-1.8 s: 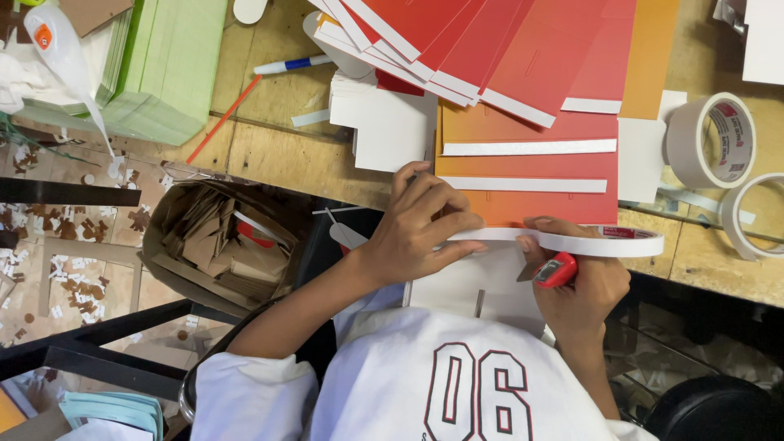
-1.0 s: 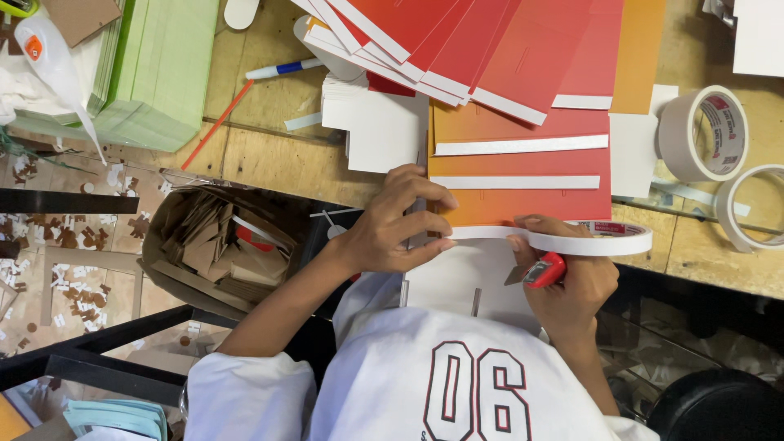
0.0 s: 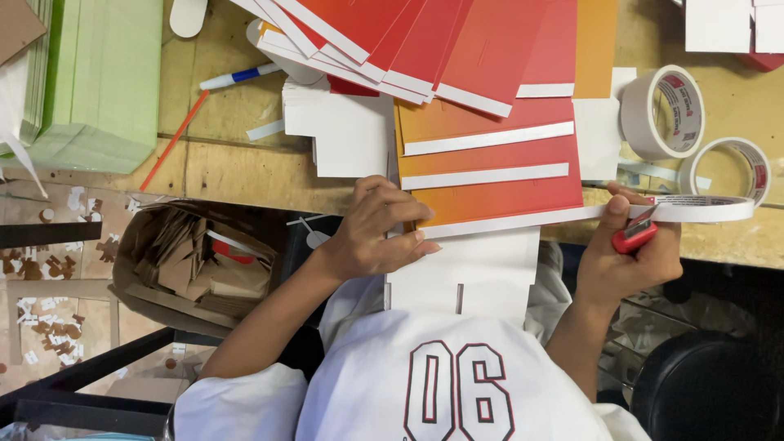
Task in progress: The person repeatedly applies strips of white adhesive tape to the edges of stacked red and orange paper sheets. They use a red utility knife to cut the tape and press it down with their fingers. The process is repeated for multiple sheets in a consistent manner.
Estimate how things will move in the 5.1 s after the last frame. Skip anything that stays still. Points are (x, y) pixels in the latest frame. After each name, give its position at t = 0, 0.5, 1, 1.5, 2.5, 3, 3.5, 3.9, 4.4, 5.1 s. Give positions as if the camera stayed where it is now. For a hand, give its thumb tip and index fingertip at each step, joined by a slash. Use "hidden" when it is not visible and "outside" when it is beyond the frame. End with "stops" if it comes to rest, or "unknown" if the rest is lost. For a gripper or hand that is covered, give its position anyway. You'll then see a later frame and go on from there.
narrow white tape roll: (698, 208) (692, 208) (683, 209) (681, 184) (583, 183) (588, 165) (743, 229) (752, 275) (720, 268) (642, 215)
red utility knife: (635, 233) (621, 229) (611, 230) (653, 228) (616, 280) (667, 276) (735, 301) (750, 320) (702, 303) (582, 252)
red-orange paper sheet: (496, 202) (496, 202) (496, 202) (496, 202) (496, 202) (496, 202) (496, 202) (450, 202) (545, 201) (548, 183)
red-orange paper sheet: (488, 164) (488, 164) (488, 164) (488, 164) (488, 164) (488, 164) (488, 164) (488, 164) (508, 168) (508, 149)
left hand: (439, 241)/(412, 241) (440, 242)/(416, 240) (504, 289)/(499, 226) (581, 220)/(586, 205) (555, 159)/(548, 195) (546, 163)/(580, 172) (575, 245)/(604, 203) (558, 231)/(588, 205) (515, 195)/(554, 164) (564, 183)/(603, 160)
right hand: (625, 194)/(625, 197) (618, 195)/(619, 187) (619, 194)/(612, 191) (622, 194)/(628, 201) (580, 281)/(623, 279) (615, 283)/(675, 253) (716, 258)/(702, 274) (753, 297)/(728, 264) (661, 252)/(636, 240) (569, 218)/(576, 218)

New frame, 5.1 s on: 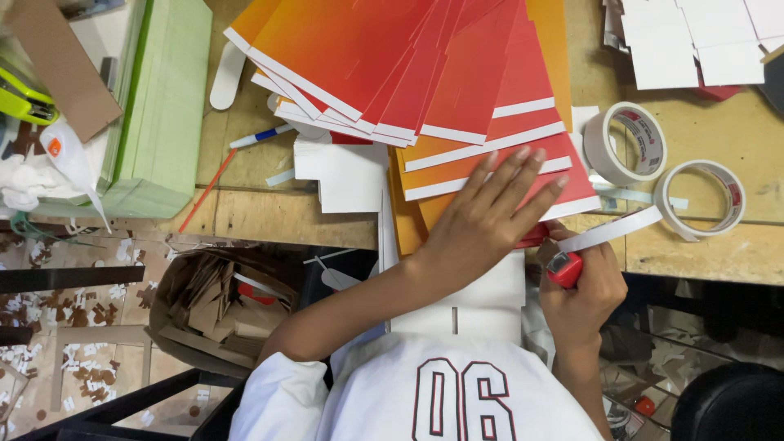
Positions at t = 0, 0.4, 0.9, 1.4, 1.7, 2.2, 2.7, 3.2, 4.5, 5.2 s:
narrow white tape roll: (612, 229) (608, 231) (623, 274) (652, 266) (607, 250) (582, 239) (557, 238) (554, 235) (561, 234) (641, 215)
red utility knife: (564, 267) (564, 269) (653, 320) (640, 317) (614, 299) (546, 281) (517, 284) (512, 279) (577, 284) (597, 243)
red-orange paper sheet: (514, 202) (484, 171) (477, 162) stops
red-orange paper sheet: (472, 174) (480, 142) (505, 139) stops
left hand: (535, 203)/(563, 180) (517, 189)/(538, 175) (554, 291)/(542, 282) (450, 241)/(442, 217) (522, 263)/(508, 226) (459, 249)/(445, 228) (438, 243)/(419, 236) (441, 244)/(418, 237) (402, 237)/(402, 238) (401, 232)/(403, 238)
right hand: (548, 236)/(554, 235) (544, 235)/(549, 239) (674, 311)/(648, 296) (594, 259)/(629, 249) (566, 256)/(615, 248) (515, 235)/(541, 236) (490, 241)/(509, 235) (486, 236)/(502, 229) (512, 245)/(533, 240) (581, 208)/(585, 210)

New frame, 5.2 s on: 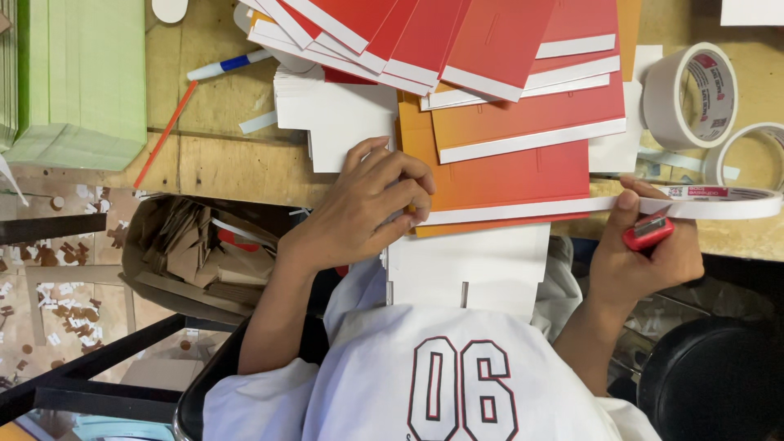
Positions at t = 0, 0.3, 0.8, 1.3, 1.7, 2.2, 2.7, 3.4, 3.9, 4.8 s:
narrow white tape roll: (713, 202) (712, 200) (694, 196) (709, 196) (617, 160) (592, 167) (680, 211) (749, 253) (660, 202) (721, 255)
red utility knife: (648, 230) (638, 227) (618, 217) (653, 229) (646, 237) (604, 252) (659, 278) (754, 312) (612, 239) (729, 335)
red-orange paper sheet: (508, 184) (508, 184) (508, 184) (508, 184) (508, 184) (508, 184) (508, 184) (508, 184) (509, 194) (510, 139)
left hand: (411, 206)/(414, 214) (411, 206)/(416, 214) (434, 202)/(440, 209) (590, 180)/(606, 145) (604, 214)/(616, 194) (576, 160)/(555, 200) (672, 270)/(671, 272) (570, 196)/(604, 187) (549, 182)/(592, 152) (631, 315)/(618, 275)
right hand: (638, 189)/(636, 187) (632, 186)/(628, 188) (623, 192)/(620, 186) (631, 191)/(632, 186) (607, 218)/(642, 202) (574, 260)/(616, 257) (622, 240)/(646, 233) (754, 294)/(737, 277) (588, 219)/(612, 235) (745, 327)/(759, 273)

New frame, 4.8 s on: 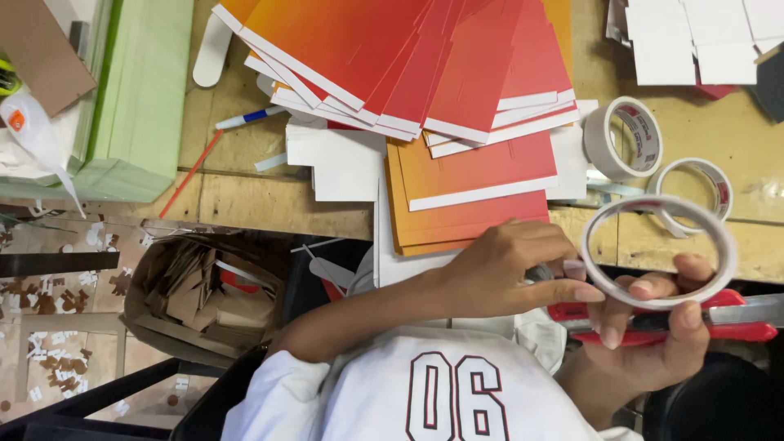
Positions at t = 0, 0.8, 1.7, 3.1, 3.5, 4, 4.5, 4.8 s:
narrow white tape roll: (658, 251) (641, 244) (546, 235) (544, 228) (542, 228) (539, 228) (563, 227) (638, 209)
red utility knife: (674, 318) (632, 300) (498, 278) (499, 270) (496, 271) (495, 268) (534, 277) (599, 245)
left hand: (588, 301)/(578, 272) (503, 239)/(516, 233) (437, 240)/(426, 227) (437, 242)/(429, 227) (437, 245)/(431, 226) (434, 250)/(427, 222) (419, 257)/(414, 237) (419, 255)/(410, 239)
right hand: (687, 312)/(686, 262) (569, 237)/(617, 248) (474, 236)/(497, 236) (467, 230)/(493, 232) (465, 232)/(491, 234) (464, 234)/(489, 232) (502, 238)/(517, 239) (579, 211)/(590, 208)

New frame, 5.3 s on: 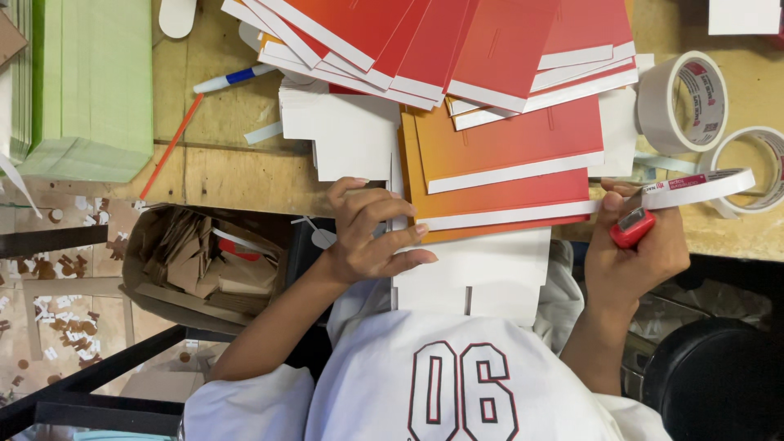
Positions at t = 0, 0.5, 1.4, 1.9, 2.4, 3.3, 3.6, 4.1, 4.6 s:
narrow white tape roll: (696, 189) (680, 186) (671, 169) (606, 195) (580, 176) (711, 256) (751, 260) (748, 268) (654, 205)
red utility knife: (632, 225) (614, 217) (618, 209) (584, 266) (596, 268) (655, 281) (745, 317) (747, 314) (630, 235)
red-orange paper sheet: (502, 202) (502, 202) (502, 202) (502, 202) (502, 202) (502, 202) (502, 202) (502, 202) (624, 212)
left hand: (433, 260)/(419, 231) (445, 274)/(421, 233) (571, 195)/(634, 167) (579, 166)/(610, 148) (568, 140)/(589, 140) (672, 233)/(724, 244) (580, 219)/(579, 206) (592, 204)/(628, 188) (610, 217)/(640, 206)
right hand: (621, 191)/(619, 189) (621, 201)/(622, 213) (598, 197)/(633, 194) (555, 284)/(605, 275) (562, 277)/(601, 261) (623, 245)/(663, 244) (735, 288)/(777, 294) (739, 288)/(761, 256) (579, 220)/(674, 175)

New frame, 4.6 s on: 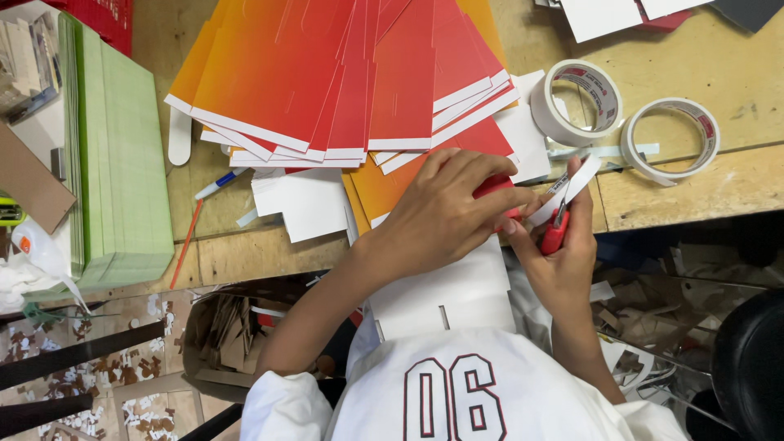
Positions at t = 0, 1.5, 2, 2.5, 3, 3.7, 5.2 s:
narrow white tape roll: (566, 192) (558, 183) (556, 186) (554, 193) (567, 240) (524, 232) (477, 233)
red utility knife: (556, 224) (546, 217) (544, 215) (543, 225) (602, 281) (533, 272) (453, 273)
red-orange paper sheet: (404, 181) (404, 181) (399, 178) (414, 163) (424, 160) stops
red-orange paper sheet: (453, 208) (445, 214) (425, 215) (433, 194) (426, 198) stops
left hand: (510, 213)/(527, 197) (440, 205)/(458, 170) (466, 202)/(473, 182) (469, 208)/(467, 167) (524, 282)/(514, 245) (388, 265)/(379, 265) (388, 265)/(377, 258)
right hand: (507, 222)/(575, 162) (506, 207)/(566, 156) (507, 209)/(564, 156) (497, 210)/(566, 162) (629, 251)/(606, 248) (471, 248)/(499, 232) (429, 246)/(434, 239)

